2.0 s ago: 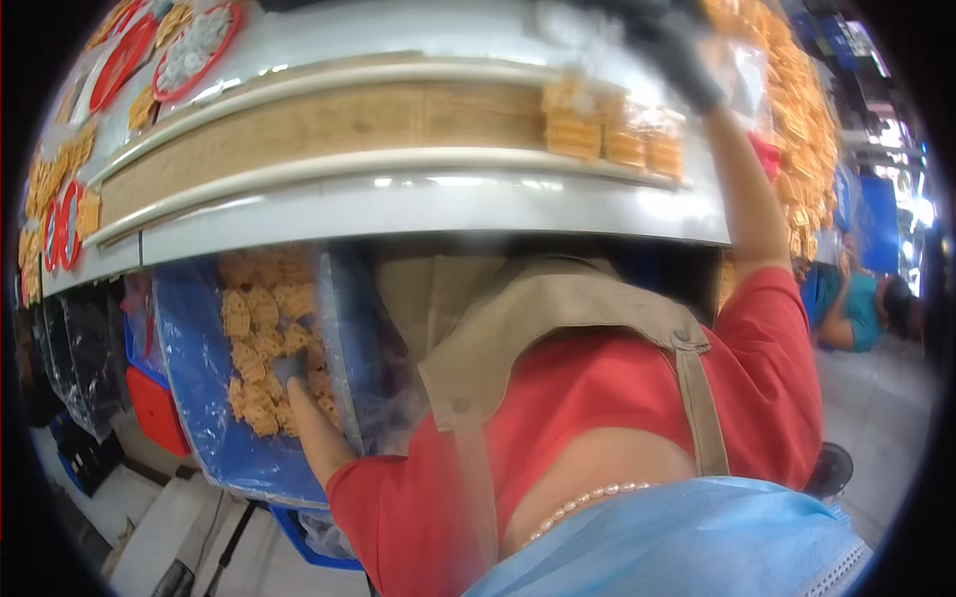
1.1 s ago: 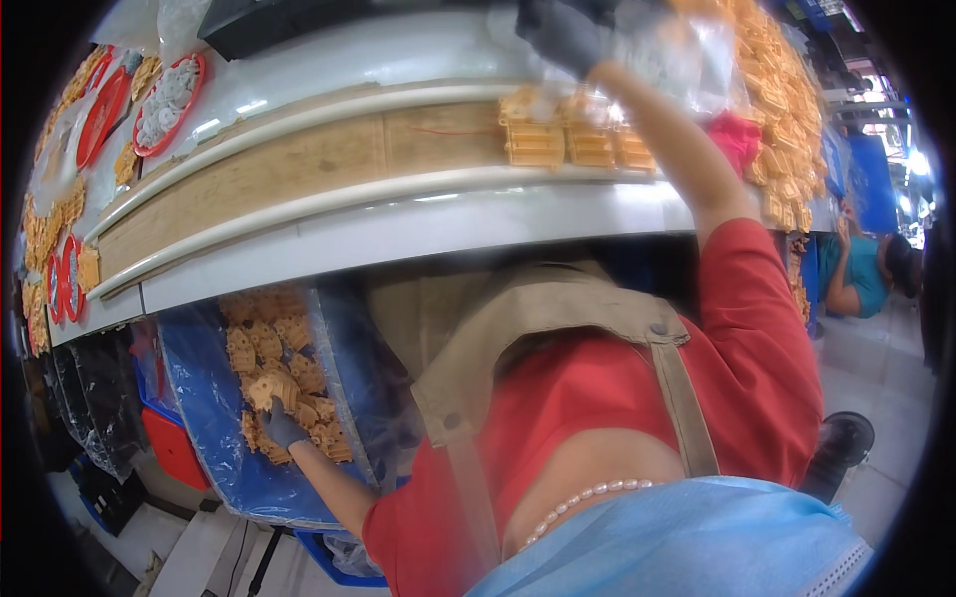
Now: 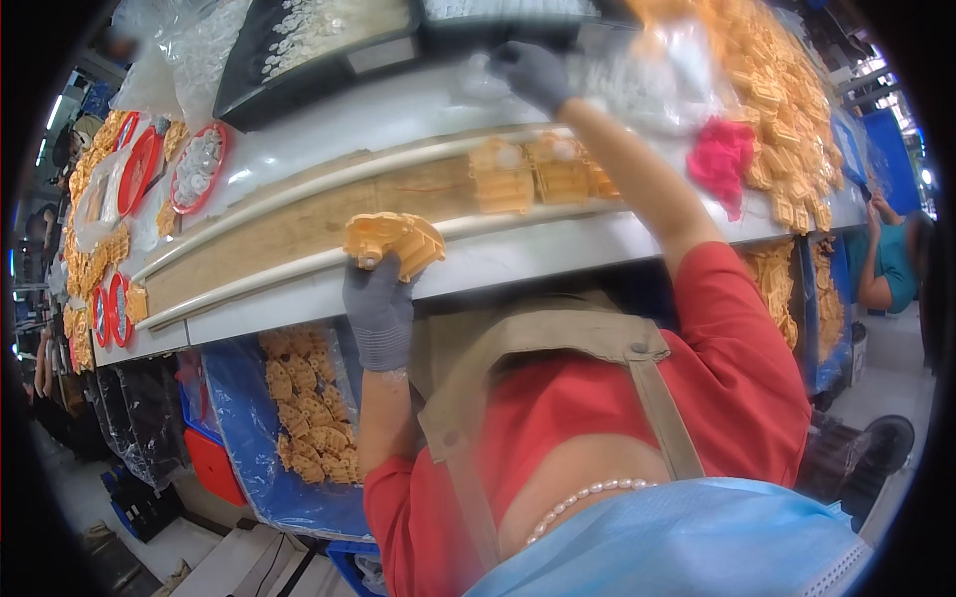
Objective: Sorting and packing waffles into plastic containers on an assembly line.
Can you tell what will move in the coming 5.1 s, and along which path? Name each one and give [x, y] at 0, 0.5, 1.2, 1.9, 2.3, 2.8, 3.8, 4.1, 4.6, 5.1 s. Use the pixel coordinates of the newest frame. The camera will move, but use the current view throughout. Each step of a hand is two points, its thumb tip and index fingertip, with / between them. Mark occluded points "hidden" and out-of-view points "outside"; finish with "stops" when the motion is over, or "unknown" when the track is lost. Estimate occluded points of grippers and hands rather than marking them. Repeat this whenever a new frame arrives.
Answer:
orange plastic housing: [394, 242] [375, 251] [403, 195] [425, 204] [435, 193] [459, 183] [461, 175] stops
small white plastic gear: hidden [469, 49] [442, 147] [427, 177] [435, 167] [465, 163] [465, 154] stops
left hand: [391, 255]/[380, 229] [370, 262]/[357, 238] [406, 223]/[382, 193] [423, 228]/[404, 203] [427, 202]/[420, 183] [466, 181]/[445, 167] [327, 423]/[320, 419] [362, 449]/[356, 439] [398, 412]/[394, 404] [451, 402]/[443, 395]
right hand: [485, 65]/[491, 61] [475, 54]/[477, 55] [462, 157]/[453, 165] [444, 185]/[439, 179] [532, 125]/[521, 127] [642, 91]/[640, 93] [590, 73]/[591, 65] [546, 73]/[542, 61] [569, 64]/[579, 64] [604, 70]/[606, 68]

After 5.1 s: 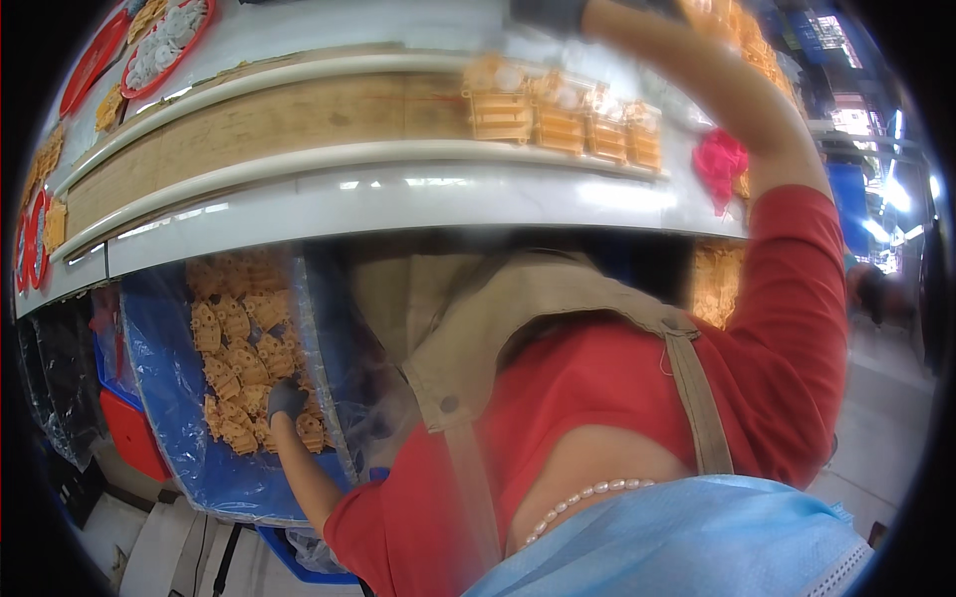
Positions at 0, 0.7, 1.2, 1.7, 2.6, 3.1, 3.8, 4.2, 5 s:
orange plastic housing: hidden [214, 402] [193, 406] [216, 272] [290, 217] [257, 142] [257, 138] [254, 142] [248, 105]
small white plastic gear: hidden outside [326, 37] [260, 128] [270, 181] [266, 116] [263, 111] [261, 113] [221, 100]
left hand: [301, 393]/[295, 382] [218, 410]/[215, 409] [185, 419]/[182, 412] [131, 323]/[141, 297] [175, 226]/[197, 199] [214, 126]/[221, 103] [220, 118]/[217, 98] [213, 143]/[203, 121] [166, 156]/[155, 130]
right hand: [543, 12]/[548, 11] outside [348, 19]/[349, 15] [193, 209]/[191, 205] [237, 174]/[253, 175] [498, 74]/[479, 83] [537, 28]/[535, 12] [529, 31]/[540, 29] [574, 22]/[570, 18]

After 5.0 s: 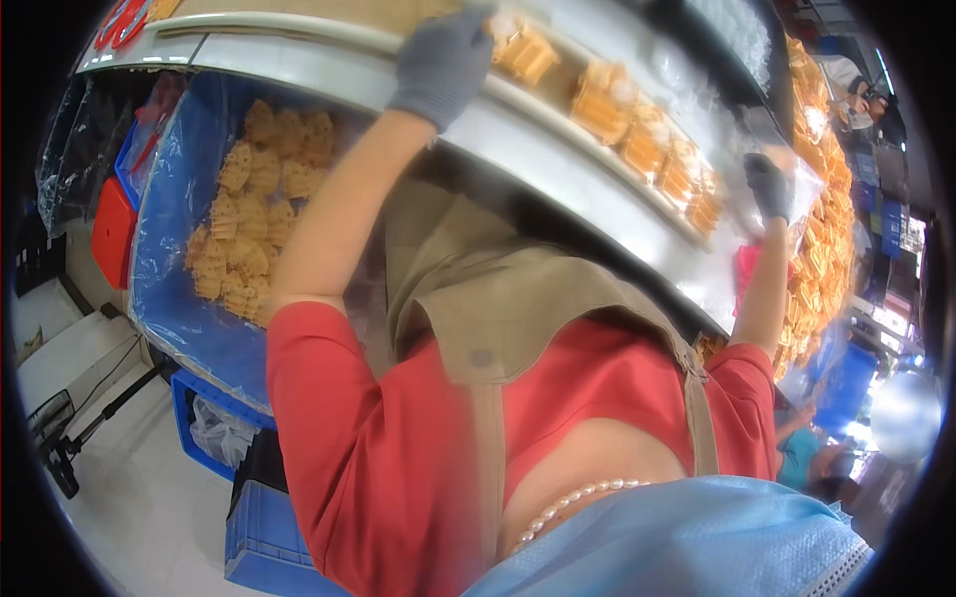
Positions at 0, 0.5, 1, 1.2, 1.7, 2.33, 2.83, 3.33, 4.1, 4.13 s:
orange plastic housing: [521, 49] [526, 47] [603, 79] [580, 79] [540, 73] stops
orange plastic housing: hidden hidden hidden hidden hidden hidden [247, 305] [258, 172] [535, 155] [545, 152]
small white plastic gear: [503, 25] [528, 26] [623, 69] [599, 69] [556, 57] stops
left hand: [495, 37]/[494, 7] [555, 37]/outside [666, 84]/outside [635, 69]/outside [593, 11]/outside [251, 296]/[241, 292] [248, 313]/[243, 306] [253, 194]/[246, 168] [509, 158]/[512, 109] [507, 151]/[511, 103]
right hand: [749, 164]/[747, 158] [770, 177]/[768, 171] [782, 184]/[780, 177] [782, 183]/[780, 176] [774, 182]/[773, 173] [748, 144]/[750, 139] [727, 118]/[726, 108] [686, 64]/[684, 66] [697, 66]/[694, 63] [698, 64]/[693, 60]

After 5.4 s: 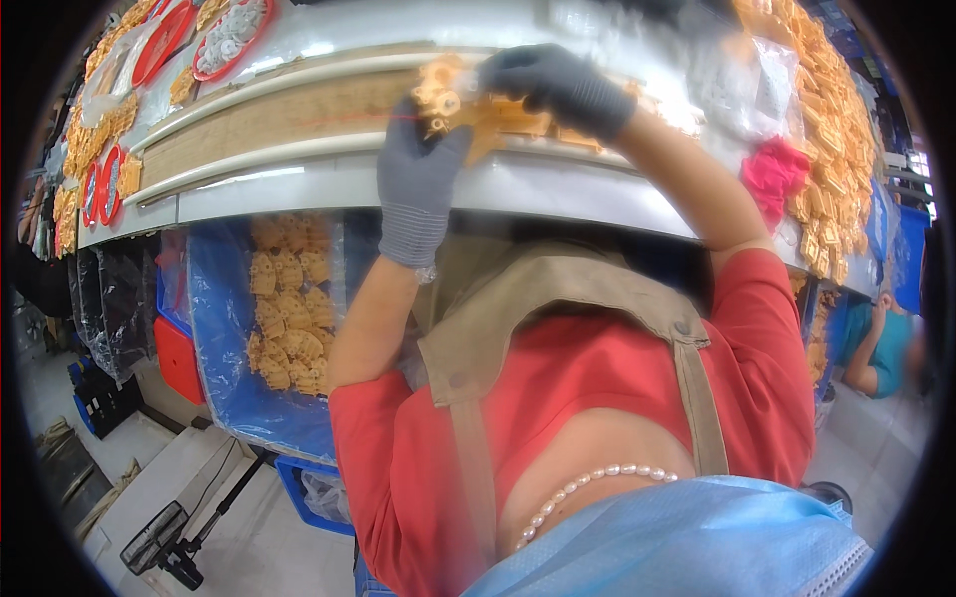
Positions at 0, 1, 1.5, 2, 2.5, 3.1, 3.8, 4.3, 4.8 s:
orange plastic housing: [460, 109] [458, 113] [447, 112] [440, 108] [441, 111] [378, 90] [378, 103] [376, 100] [402, 109]
small white plastic gear: [468, 81] [461, 80] [452, 84] hidden hidden [387, 66] [391, 82] [389, 78] [401, 82]
left hand: [464, 129]/[433, 90] [452, 126]/[441, 97] [439, 127]/[421, 99] [431, 128]/[403, 96] [423, 136]/[406, 101] [351, 83]/[361, 81] [362, 90]/[361, 85] [355, 86]/[351, 85] [223, 294]/[209, 250]
right hand: [486, 79]/[479, 79] [477, 91]/[474, 65] [464, 89]/[465, 73] [451, 83]/[445, 71] [438, 89]/[433, 74] [588, 48]/[580, 28] [700, 85]/[703, 67] [690, 80]/[691, 62] [708, 62]/[694, 49]

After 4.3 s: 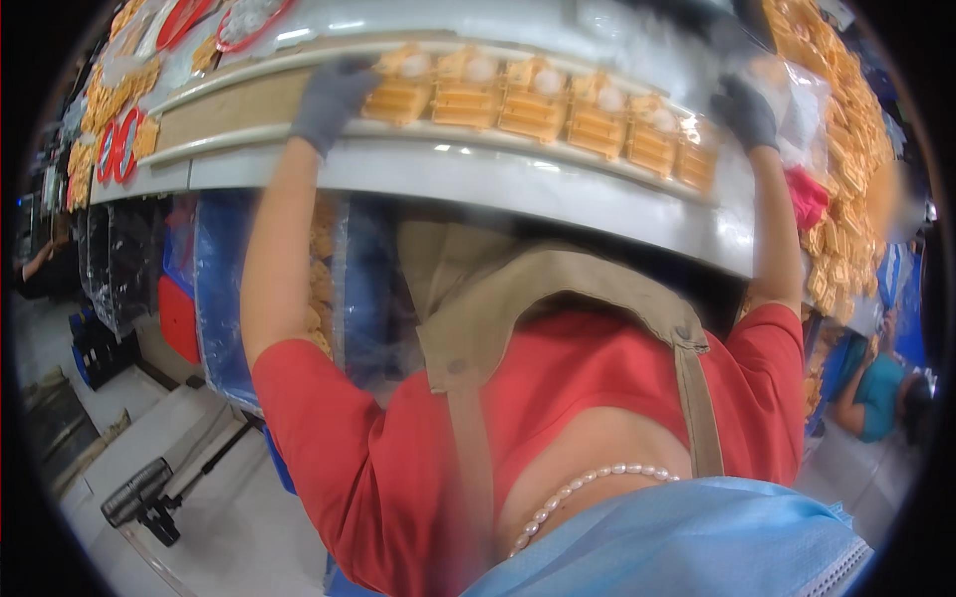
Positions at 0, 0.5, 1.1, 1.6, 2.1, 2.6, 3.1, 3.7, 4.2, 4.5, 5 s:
orange plastic housing: [399, 85] [424, 97] stops
orange plastic housing: hidden hidden hidden [344, 355] [334, 360] [332, 363] [297, 331] [442, 184] [478, 171] [437, 171] [328, 126]
small white plastic gear: [414, 64] [426, 69] [441, 77] stops
small white plastic gear: hidden hidden hidden hidden hidden outside [590, 42] [469, 143] [484, 139] [436, 140] [334, 106]
left hand: [378, 70]/[374, 69] [226, 270]/[216, 225] [358, 368]/[340, 353] [343, 366]/[332, 356] [333, 370]/[324, 361] [331, 382]/[326, 370] [306, 351]/[299, 337] [444, 211]/[425, 170] [484, 195]/[462, 154] [418, 177]/[410, 144] [317, 124]/[327, 105]
right hand: [720, 98]/[722, 80] [739, 81]/[726, 67] [739, 57]/[738, 57] [661, 7]/[658, 12] [615, 15]/[609, 15] [668, 11]/[664, 7] [639, 20]/[626, 29] [485, 150]/[473, 146] [505, 140]/[498, 139] [569, 115]/[554, 125] [738, 124]/[733, 122]

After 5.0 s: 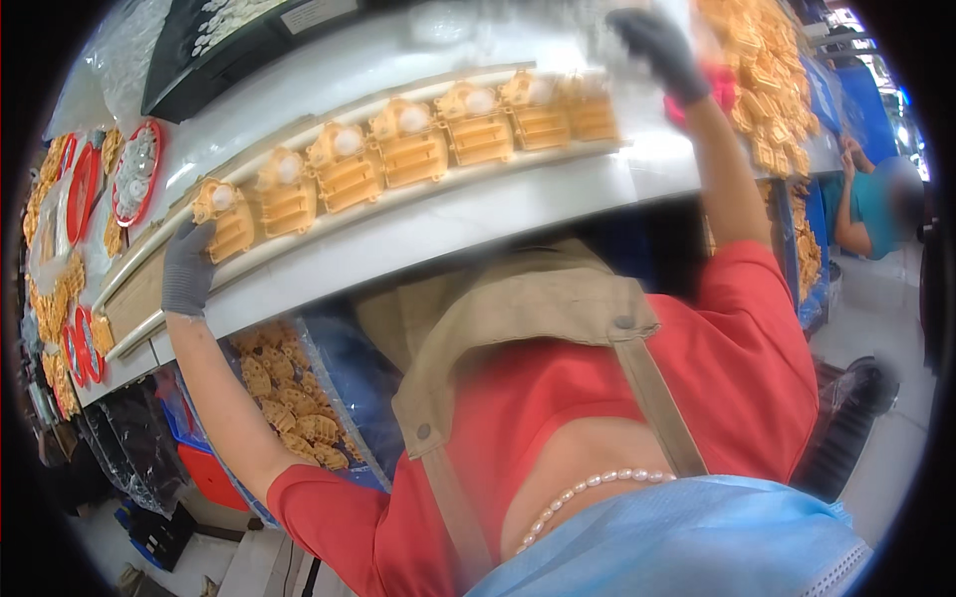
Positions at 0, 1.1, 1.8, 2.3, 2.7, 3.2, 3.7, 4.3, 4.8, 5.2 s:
orange plastic housing: [285, 193] [285, 193] [285, 193] [404, 1] [338, 129] stops
orange plastic housing: [224, 219] [250, 112] [324, 33] outside [309, 80] [279, 162] stops
small white plastic gear: [288, 169] [288, 169] [382, 8] outside [350, 89] stops
small white plastic gear: [223, 197] [249, 76] outside outside [328, 40] [283, 122] stops
left hand: [211, 223]/[215, 200] [237, 107]/[234, 116] [305, 31]/[302, 41] outside [297, 62]/[281, 78] [223, 310]/[207, 306] [325, 441]/[318, 440] [332, 403]/[332, 412] [341, 396]/[325, 416] [343, 407]/[340, 408]
right hand: [620, 26]/[614, 28] outside outside outside outside outside outside outside outside outside

